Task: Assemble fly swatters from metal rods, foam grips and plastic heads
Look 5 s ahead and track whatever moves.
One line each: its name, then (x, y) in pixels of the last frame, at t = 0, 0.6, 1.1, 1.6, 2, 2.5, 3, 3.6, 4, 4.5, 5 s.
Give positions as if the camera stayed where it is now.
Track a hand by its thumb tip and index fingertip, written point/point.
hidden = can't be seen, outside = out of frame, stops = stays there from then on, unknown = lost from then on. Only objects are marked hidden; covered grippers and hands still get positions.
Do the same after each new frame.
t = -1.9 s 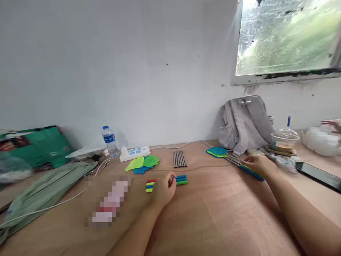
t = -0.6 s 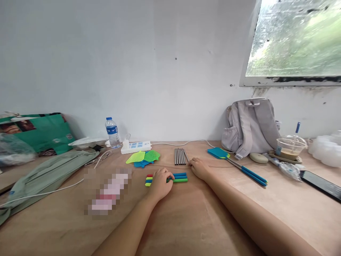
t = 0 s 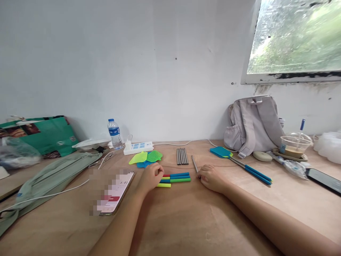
metal rod: (196, 166) (200, 175) (204, 185) (200, 201) (197, 194) (189, 194) (197, 183) (200, 185) (203, 192) (205, 193) (205, 188)
lime yellow foam grip: (161, 185) (161, 185) (162, 187) (161, 187) (162, 192) (163, 194) (172, 185) (177, 190) (186, 195) (190, 196) (187, 192)
left hand: (160, 172)/(164, 176) (162, 186)/(164, 187) (167, 188)/(166, 190) (166, 186)/(166, 188) (168, 197)/(170, 194) (172, 196)/(172, 196) (182, 186)/(182, 187) (186, 195)/(182, 188) (191, 197)/(191, 194) (188, 192)/(192, 189) (180, 182)/(180, 176)
right hand: (203, 178)/(197, 179) (209, 188)/(199, 188) (202, 195)/(198, 197) (203, 202)/(197, 202) (197, 196)/(195, 196) (190, 194)/(188, 195) (198, 183)/(193, 184) (201, 186)/(196, 187) (195, 198)/(190, 192) (203, 206)/(193, 190) (195, 194)/(187, 188)

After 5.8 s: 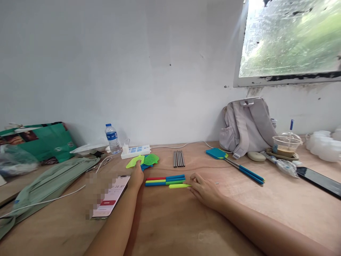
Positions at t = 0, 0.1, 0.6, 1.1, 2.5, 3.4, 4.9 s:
metal rod: (199, 185) (200, 184) (198, 188) (197, 190) (212, 173) (207, 179) (207, 180)
lime yellow foam grip: (179, 186) (179, 185) (178, 188) (177, 194) (235, 175) stops
lime yellow swatter head: (135, 161) (135, 161) (135, 162) (141, 163) (175, 184) (176, 186) (178, 189)
left hand: (138, 171)/(142, 161) (138, 170)/(143, 161) (140, 170)/(142, 160) (140, 170)/(149, 162) (178, 175)/(171, 172) (179, 178)/(169, 171) (182, 180)/(175, 176)
right hand: (190, 188)/(185, 183) (190, 187)/(186, 183) (190, 191)/(185, 186) (189, 195)/(184, 191) (211, 164)/(210, 171) (206, 170)/(205, 178) (206, 175)/(207, 180)

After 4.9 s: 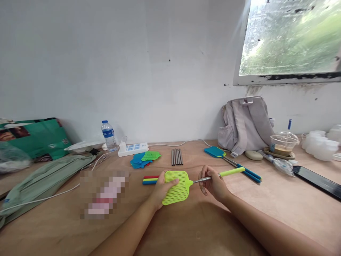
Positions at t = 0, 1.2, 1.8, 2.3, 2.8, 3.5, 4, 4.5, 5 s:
metal rod: (206, 178) (208, 179) (209, 181) (209, 184) (207, 173) (199, 172) (198, 167) (233, 158) (233, 159)
lime yellow foam grip: (232, 171) (228, 171) (230, 172) (223, 168) (227, 167) (216, 167) (217, 166) (252, 168) (253, 171)
lime yellow swatter head: (176, 187) (178, 187) (188, 195) (196, 203) (178, 181) (169, 182) (199, 161) (217, 149) (217, 150)
left hand: (180, 179)/(173, 174) (182, 187)/(171, 177) (184, 200)/(185, 204) (190, 208)/(193, 210) (179, 181)/(169, 172) (175, 177)/(170, 167) unknown
right hand: (205, 173)/(205, 179) (205, 175)/(210, 182) (207, 177)/(212, 183) (206, 177)/(212, 184) (208, 167)/(212, 172) (212, 161)/(220, 167) (211, 168)/(206, 165) (243, 160)/(242, 160) (196, 173)/(190, 171)

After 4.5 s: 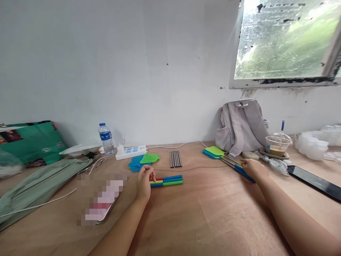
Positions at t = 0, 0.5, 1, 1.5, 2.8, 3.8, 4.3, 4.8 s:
metal rod: (180, 159) (180, 159) (180, 159) (179, 159) (212, 177) (213, 178) (210, 174) (209, 180)
blue foam grip: (173, 177) (173, 177) (171, 176) (172, 176) (173, 175) (173, 173) (177, 170) (181, 175)
left hand: (152, 168)/(152, 172) (164, 176)/(165, 178) (167, 187)/(171, 185) (169, 178)/(173, 177) (172, 178)/(175, 179) (170, 176)/(174, 179) (172, 177)/(178, 175) (171, 178)/(179, 179)
right hand: (241, 161)/(239, 161) (195, 175)/(189, 173) (185, 170)/(180, 167) (186, 169)/(182, 169) (199, 179)/(195, 180) (200, 179)/(197, 180) (198, 175)/(195, 174) (195, 178)/(192, 175)

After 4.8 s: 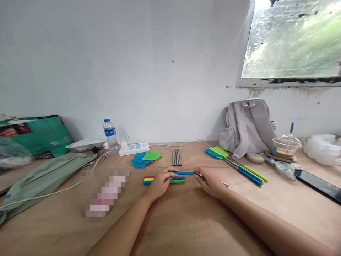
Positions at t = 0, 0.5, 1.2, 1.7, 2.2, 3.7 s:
metal rod: (211, 179) (213, 179) (211, 178) (209, 181) (202, 179) (203, 179)
blue foam grip: (183, 174) (190, 184) (191, 183) (191, 185) (185, 173) (187, 169)
left hand: (173, 176)/(181, 177) (185, 190)/(186, 184) (183, 188)/(181, 185) (182, 190)/(179, 189) (148, 163)/(151, 164) (148, 167)/(147, 168)
right hand: (197, 177)/(193, 174) (198, 188)/(192, 177) (202, 181)/(200, 175) (198, 185)/(197, 180) (194, 179)/(186, 171) (194, 176)/(188, 170)

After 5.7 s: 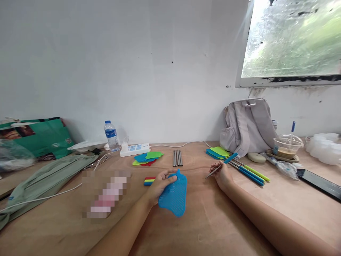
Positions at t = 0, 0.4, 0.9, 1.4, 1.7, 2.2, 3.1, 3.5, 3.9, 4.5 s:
metal rod: hidden (200, 179) (198, 179) (197, 182) (195, 183) (194, 184) (194, 188) (193, 191) (193, 192) (191, 196)
blue foam grip: hidden (215, 161) (215, 164) (211, 164) (207, 164) (207, 165) (207, 176) (206, 179) (206, 181) (206, 187)
blue swatter head: (174, 193) (178, 212) (178, 213) (177, 215) (177, 216) (175, 218) (170, 219) (169, 222) (168, 223) (163, 223)
left hand: (177, 177)/(177, 171) (187, 197)/(188, 190) (186, 196)/(187, 190) (187, 199)/(187, 195) (188, 200)/(188, 197) (187, 201)/(186, 197) (186, 203)/(178, 201) (186, 206)/(177, 203) (186, 208)/(176, 203) (183, 208)/(176, 204)

